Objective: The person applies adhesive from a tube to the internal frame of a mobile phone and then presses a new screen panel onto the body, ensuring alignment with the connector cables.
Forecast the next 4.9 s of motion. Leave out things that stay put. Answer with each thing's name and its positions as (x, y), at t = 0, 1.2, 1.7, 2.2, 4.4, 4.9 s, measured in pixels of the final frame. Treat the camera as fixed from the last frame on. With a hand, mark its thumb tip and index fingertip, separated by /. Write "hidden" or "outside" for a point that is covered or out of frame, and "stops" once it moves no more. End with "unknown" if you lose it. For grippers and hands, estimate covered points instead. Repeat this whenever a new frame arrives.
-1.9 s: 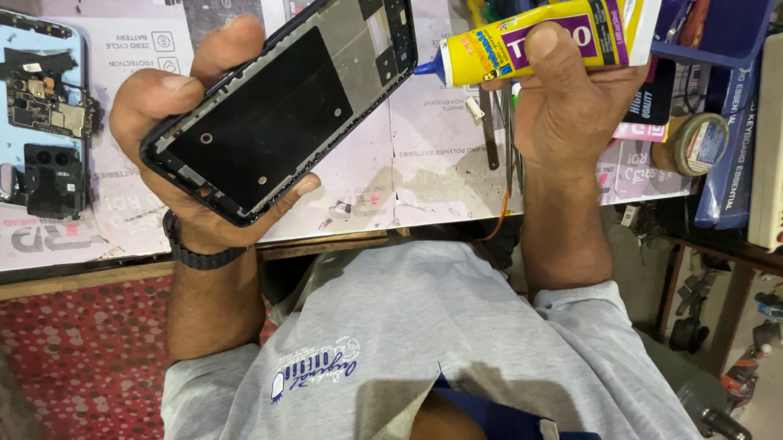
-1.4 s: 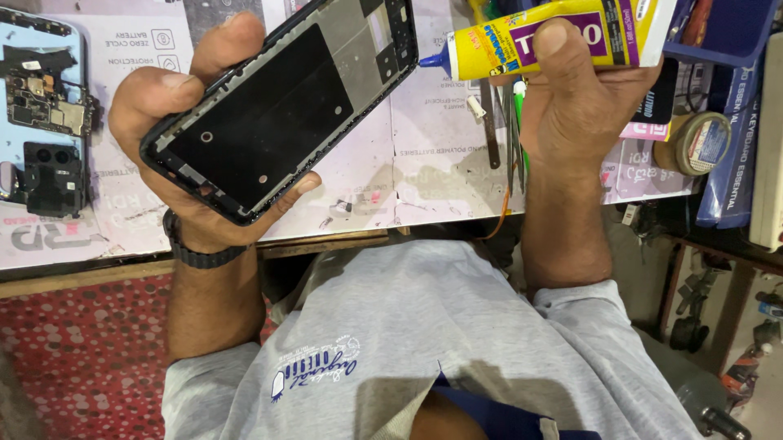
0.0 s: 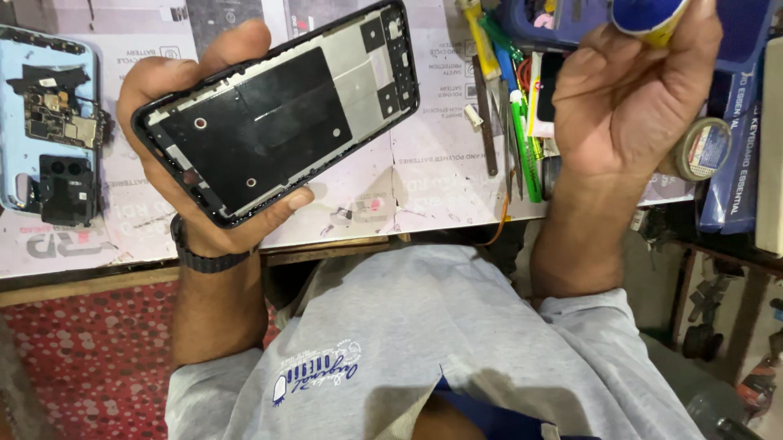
black phone frame: (279, 112) (332, 93) (339, 77) (333, 100) (333, 100) (322, 111)
yellow T7000 adhesive tube: (651, 15) (566, 80) (552, 104) (591, 87) hidden hidden
left hand: (314, 190)/(180, 73) (290, 75)/(336, 27) outside/(316, 37) (274, 19)/(287, 59) unknown
right hand: (701, 22)/(666, 34) (612, 66)/(592, 62) (603, 66)/(577, 66) (635, 73)/(609, 80) unknown

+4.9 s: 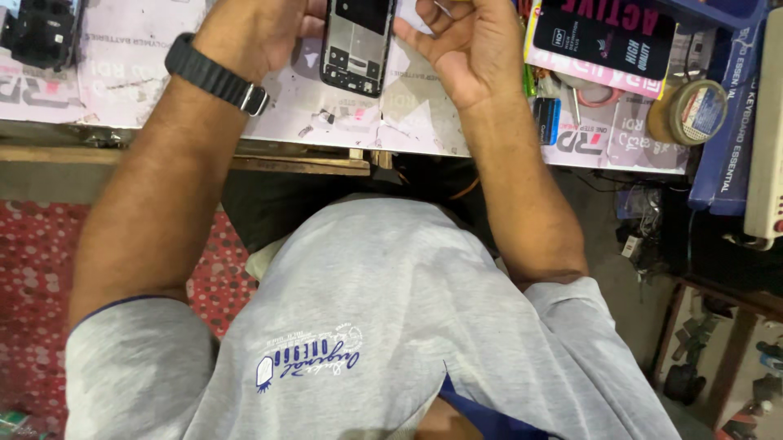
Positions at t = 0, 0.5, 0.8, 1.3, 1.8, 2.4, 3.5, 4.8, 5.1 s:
black phone frame: (343, 17) (331, 15) (316, 0) outside (242, 20) (260, 48) (262, 41) (253, 30) (245, 20)

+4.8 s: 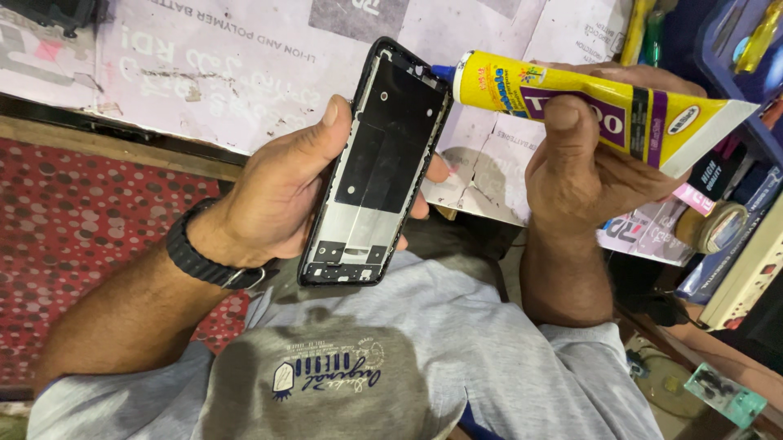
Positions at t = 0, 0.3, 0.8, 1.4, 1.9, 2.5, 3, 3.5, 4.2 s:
black phone frame: (376, 163) (375, 158) (451, 123) (528, 112) (582, 105) stops
yellow T7000 adhesive tube: (587, 106) (599, 107) outside (724, 246) (671, 194) (682, 184) (656, 153) (652, 156) (645, 155)
small white pin cap: (573, 97) (573, 97) (573, 97) (573, 97) (604, 106) (658, 121) (690, 193) (710, 220) (696, 217)
left hand: (329, 97)/(429, 135) (323, 89)/(426, 124) outside/(448, 51) (493, 65)/(498, 44) (556, 66)/(559, 71) (640, 118)/(662, 117) (712, 209)/(696, 183) (745, 239)/(717, 207) (727, 230)/(710, 203)
right hand: (569, 101)/(626, 82) (587, 99)/(643, 86) outside (763, 260)/(741, 235) (686, 214)/(674, 192) (692, 198)/(681, 172) (688, 171)/(657, 152) (686, 167)/(652, 151) (677, 168)/(646, 145)

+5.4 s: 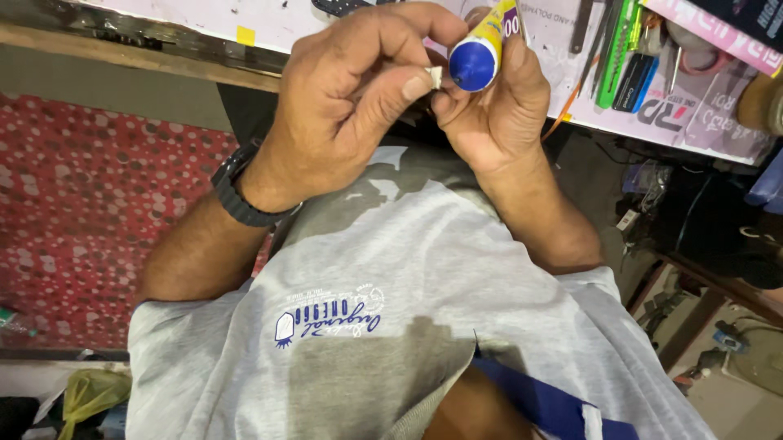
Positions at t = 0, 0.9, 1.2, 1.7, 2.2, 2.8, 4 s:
yellow T7000 adhesive tube: (487, 44) (485, 55) (486, 55) (483, 57) (499, 58) stops
small white pin cap: (432, 77) (434, 94) (435, 95) (432, 95) (429, 92) (421, 95) (415, 99)
left hand: (429, 74)/(413, 75) (439, 95)/(421, 91) (438, 98)/(421, 92) (436, 97)/(424, 86) (430, 92)/(416, 88) (416, 100)/(416, 89) (415, 99)/(407, 95)
right hand: (525, 41)/(476, 33) (522, 51)/(474, 33) (519, 55)/(474, 38) (517, 58)/(471, 42) (522, 70)/(494, 37) (530, 65)/(497, 34) (523, 67)/(489, 42)

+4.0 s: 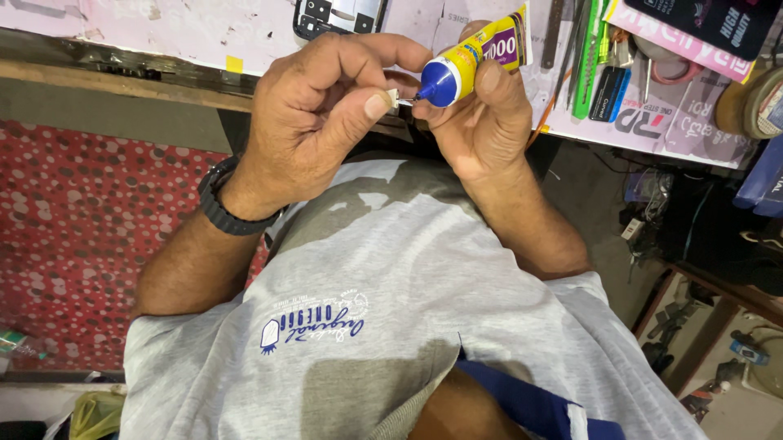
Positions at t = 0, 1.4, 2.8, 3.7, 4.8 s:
yellow T7000 adhesive tube: (472, 60) (507, 61) (498, 57) (494, 60) (541, 90)
right hand: (497, 68)/(465, 45) (500, 79)/(508, 35) (502, 74)/(496, 31) (498, 75)/(491, 29) (497, 107)/(546, 58)

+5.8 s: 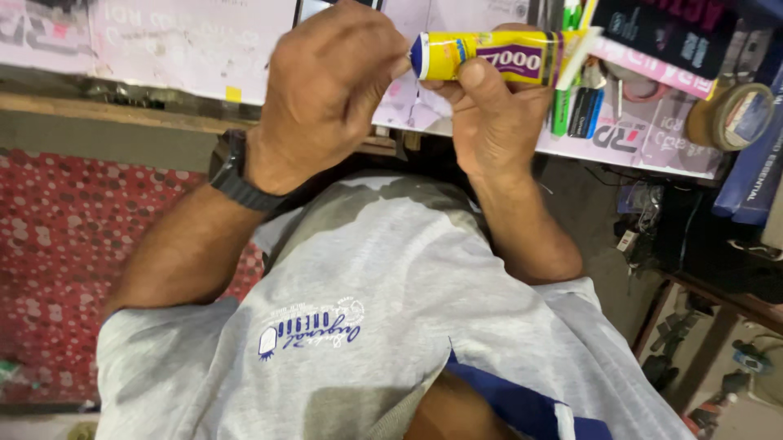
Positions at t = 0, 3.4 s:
yellow T7000 adhesive tube: (495, 57) outside
left hand: (405, 61)/(387, 63) (474, 46)/(469, 11)
right hand: (475, 69)/(493, 33) (623, 68)/(651, 24)

